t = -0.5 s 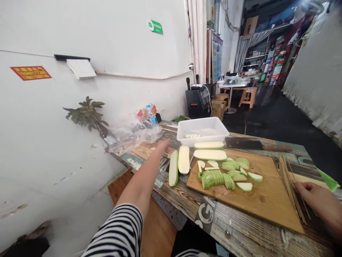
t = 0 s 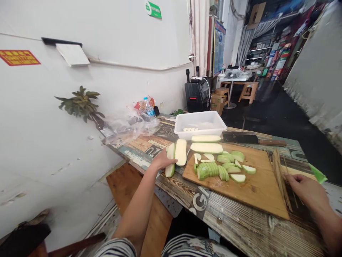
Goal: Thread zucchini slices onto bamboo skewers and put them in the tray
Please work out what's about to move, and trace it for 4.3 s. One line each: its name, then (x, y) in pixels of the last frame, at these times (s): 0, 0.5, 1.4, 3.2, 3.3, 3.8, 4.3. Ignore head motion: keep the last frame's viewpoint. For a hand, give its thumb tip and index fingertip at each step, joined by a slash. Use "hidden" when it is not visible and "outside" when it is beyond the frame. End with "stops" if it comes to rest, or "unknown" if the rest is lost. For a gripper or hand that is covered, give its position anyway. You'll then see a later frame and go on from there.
white plastic tray: (200, 124) (200, 124) (200, 124) hidden hidden (151, 148) (151, 151)
long zucchini half: (170, 159) (163, 153) (241, 143) stops
left hand: (176, 161)/(169, 151) (167, 155)/(167, 155) (237, 148)/(239, 140) unknown

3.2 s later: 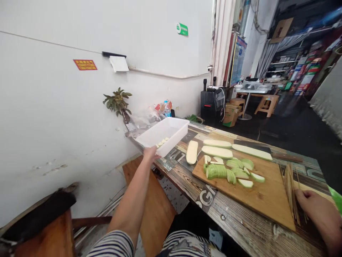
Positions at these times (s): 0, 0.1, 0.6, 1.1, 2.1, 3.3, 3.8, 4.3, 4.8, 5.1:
bamboo skewer: hidden hidden hidden hidden (309, 172) (298, 171) stops

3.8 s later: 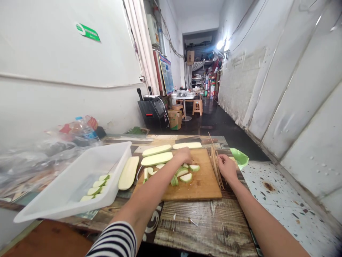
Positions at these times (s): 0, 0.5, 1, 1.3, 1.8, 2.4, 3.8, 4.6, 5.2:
bamboo skewer: (215, 148) (215, 149) (215, 149) (215, 149) (215, 149) (216, 149) (189, 177) (196, 181) (195, 184)
half-moon zucchini slice: hidden hidden hidden hidden hidden (196, 156) (172, 147) (182, 153) (183, 155)
left hand: (192, 165)/(189, 154) (187, 164)/(183, 157) (186, 163)/(189, 153) (189, 160)/(191, 154) (192, 159)/(190, 155) (194, 160)/(195, 156) (173, 145)/(172, 144) (180, 151)/(182, 150) (182, 151)/(182, 151)
right hand: (219, 158)/(216, 158) (218, 157)/(217, 158) (219, 158)/(217, 158) (219, 158)/(216, 158) (219, 158)/(216, 158) (219, 158)/(217, 158) (186, 180)/(184, 171) (189, 175)/(186, 172) (189, 173)/(184, 174)

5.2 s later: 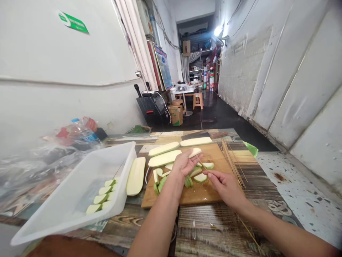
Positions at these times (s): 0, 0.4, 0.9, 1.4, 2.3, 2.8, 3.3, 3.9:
bamboo skewer: (216, 186) (217, 187) (218, 186) (216, 184) (217, 185) (216, 185) (214, 180) (218, 169)
half-moon zucchini slice: (195, 152) (196, 152) (198, 153) (199, 153) (202, 153) (203, 154) (194, 150) (213, 157)
left hand: (194, 149)/(194, 148) (194, 148)/(195, 149) (195, 150)/(197, 149) (197, 151)/(196, 150) (200, 151)/(199, 151) (201, 151)/(199, 152) (190, 147)/(188, 146) (210, 152)/(209, 153)
right hand: (208, 174)/(201, 175) (208, 174)/(201, 176) (207, 172)/(206, 178) (206, 169)/(204, 175) (207, 167)/(206, 175) (207, 165)/(205, 172) (205, 170)/(203, 175) (213, 163)/(210, 169)

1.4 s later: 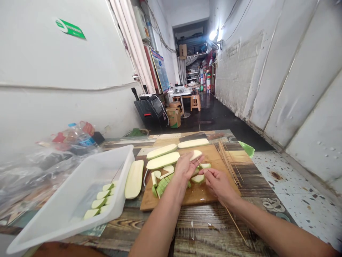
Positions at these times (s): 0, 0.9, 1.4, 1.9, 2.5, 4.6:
bamboo skewer: (213, 184) (214, 184) (212, 184) (210, 180) (214, 169) hidden
half-moon zucchini slice: (196, 154) (199, 154) (200, 155) (191, 152) (210, 158) hidden
left hand: (194, 152)/(193, 152) (197, 152)/(195, 153) (198, 152)/(196, 153) (187, 149)/(185, 148) (206, 153)/(206, 154) (198, 161)/(197, 151)
right hand: (203, 170)/(201, 176) (204, 168)/(202, 175) (204, 166)/(202, 172) (202, 171)/(200, 175) (210, 163)/(207, 169) unknown

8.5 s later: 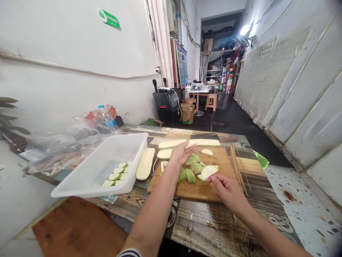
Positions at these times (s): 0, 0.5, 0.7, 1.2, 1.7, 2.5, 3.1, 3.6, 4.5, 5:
bamboo skewer: (215, 181) (215, 181) (215, 181) (215, 182) (214, 181) (213, 180) (212, 180) (213, 179) (217, 175) (236, 167)
half-moon zucchini slice: (209, 171) (209, 172) (209, 172) (209, 172) (209, 171) (208, 170) (208, 169) (210, 169) (214, 165) (235, 156)
half-moon zucchini slice: (191, 143) (192, 144) (192, 144) (195, 146) (197, 147) (197, 146) (198, 146) (202, 148) (212, 153) (235, 148)
left hand: (189, 142)/(189, 141) (190, 141)/(189, 142) (191, 142)/(189, 143) (194, 144)/(191, 145) (196, 144)/(193, 145) (196, 143)/(193, 145) (196, 144)/(194, 145) (200, 147)/(198, 148) (211, 151)/(208, 152) (209, 154)/(211, 149)
right hand: (210, 178)/(206, 182) (210, 177)/(207, 183) (210, 176)/(207, 182) (210, 175)/(205, 179) (210, 178)/(208, 186) (209, 177)/(207, 184) (208, 175)/(206, 181) (212, 174)/(207, 178) (216, 170)/(211, 175) (234, 159)/(229, 162)

